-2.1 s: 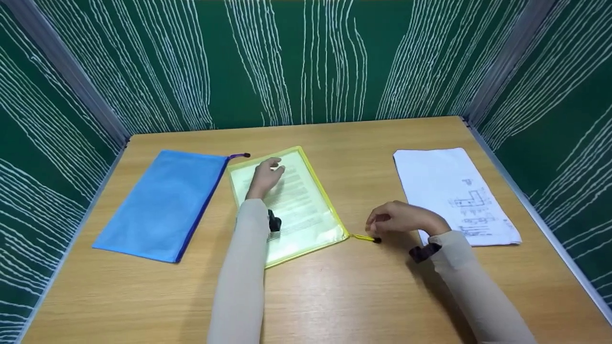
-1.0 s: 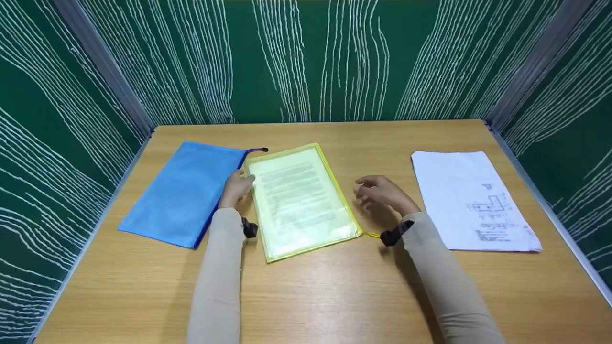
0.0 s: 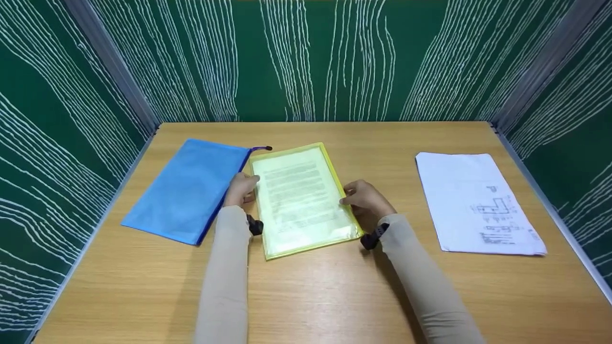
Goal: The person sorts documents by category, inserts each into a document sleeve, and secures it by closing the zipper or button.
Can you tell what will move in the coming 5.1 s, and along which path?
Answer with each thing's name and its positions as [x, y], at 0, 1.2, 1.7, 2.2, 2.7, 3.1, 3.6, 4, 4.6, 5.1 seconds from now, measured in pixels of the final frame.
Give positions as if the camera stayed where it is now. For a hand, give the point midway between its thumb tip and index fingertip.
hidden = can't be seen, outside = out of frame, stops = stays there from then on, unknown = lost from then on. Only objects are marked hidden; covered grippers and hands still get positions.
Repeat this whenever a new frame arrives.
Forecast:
yellow translucent zipper sleeve with document: [302, 199] [315, 192] [332, 191] [347, 192] [362, 194] [368, 194] [375, 195] stops
left hand: [268, 178] [285, 175] [301, 174] [316, 176] [331, 178] [337, 179] [344, 186] [341, 190] [343, 180] [339, 178]
right hand: [352, 195] [367, 191] [384, 192] [401, 194] [418, 195] [425, 195] [431, 196] [432, 198] [432, 197] [441, 188]

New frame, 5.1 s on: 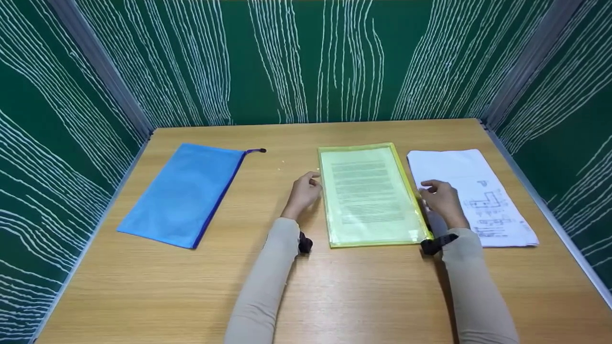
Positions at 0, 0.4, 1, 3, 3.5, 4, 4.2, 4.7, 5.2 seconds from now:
blue zipper sleeve: [184, 195] [184, 195] [184, 195] [192, 195] [199, 196] [214, 195] [221, 197] [235, 197] [252, 197]
white paper with technical drawing: [467, 196] [467, 196] [467, 196] [461, 199] [464, 192] [460, 185] [454, 180] [435, 178] [413, 174]
left hand: [332, 177] [319, 175] [282, 173] [245, 185] [253, 186] [266, 186] [272, 186] [287, 186] [303, 187]
right hand: [432, 185] [451, 179] [482, 182] [521, 200] [524, 193] [519, 188] [511, 186] [485, 184] [462, 178]

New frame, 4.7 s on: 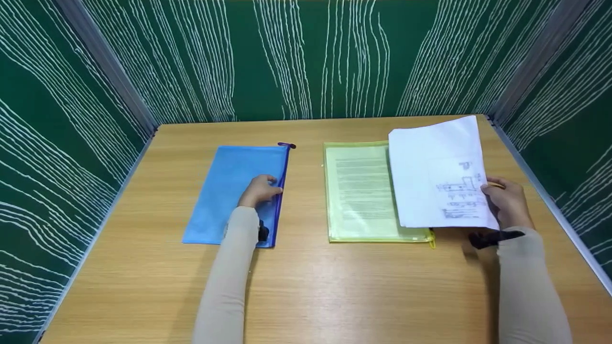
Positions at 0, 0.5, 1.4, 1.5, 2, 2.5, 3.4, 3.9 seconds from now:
blue zipper sleeve: [239, 193] [255, 194] [264, 194] stops
white paper with technical drawing: [441, 175] [418, 171] [383, 177] [380, 177] [368, 182] [362, 184] [355, 182] [351, 181]
left hand: [291, 182] [307, 183] stops
right hand: [492, 181] [467, 175] [430, 178] [426, 178] [415, 180] [409, 181] [402, 178] [396, 179]

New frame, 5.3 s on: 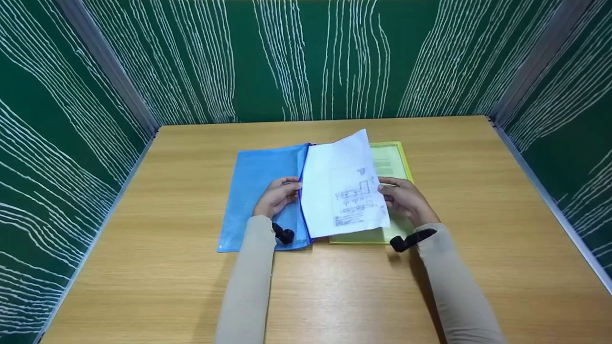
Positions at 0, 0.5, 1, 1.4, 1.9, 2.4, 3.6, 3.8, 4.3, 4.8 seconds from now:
white paper with technical drawing: [342, 186] [340, 186] [337, 186] [336, 186] [335, 185] [332, 186] [325, 189] [323, 188] stops
right hand: [388, 181] [384, 183] [376, 185] [372, 186] [370, 186] [363, 186] [347, 188] [344, 188] [341, 190] [336, 192]

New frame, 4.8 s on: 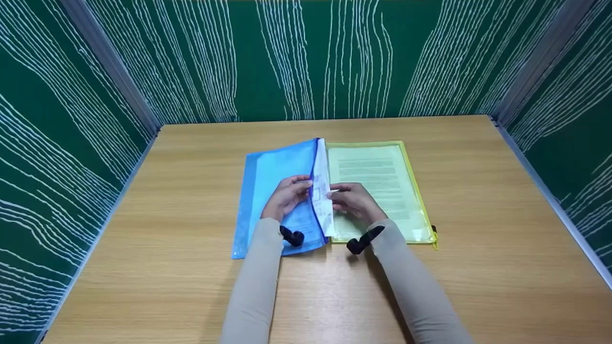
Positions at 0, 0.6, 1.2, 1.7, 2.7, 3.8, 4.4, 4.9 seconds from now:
left hand: [325, 178] [325, 179] [326, 178] [326, 179] [327, 183] [335, 188] [328, 172] [326, 162]
right hand: [339, 191] [337, 192] [334, 193] [332, 195] [330, 199] [343, 191] [354, 178] [358, 163]

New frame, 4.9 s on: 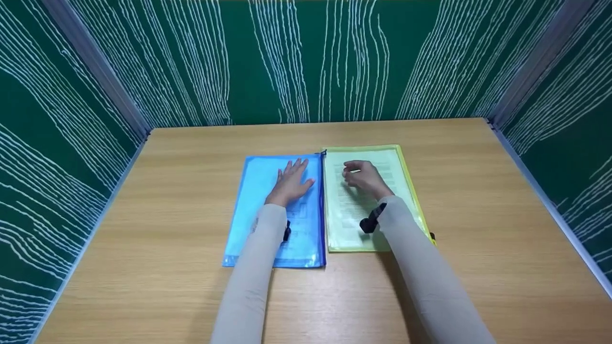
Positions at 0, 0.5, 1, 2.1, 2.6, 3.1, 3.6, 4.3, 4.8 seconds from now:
right hand: [355, 168] [353, 162] [348, 155] [333, 155] [337, 157] [345, 156] [348, 159] [347, 166] [346, 169]

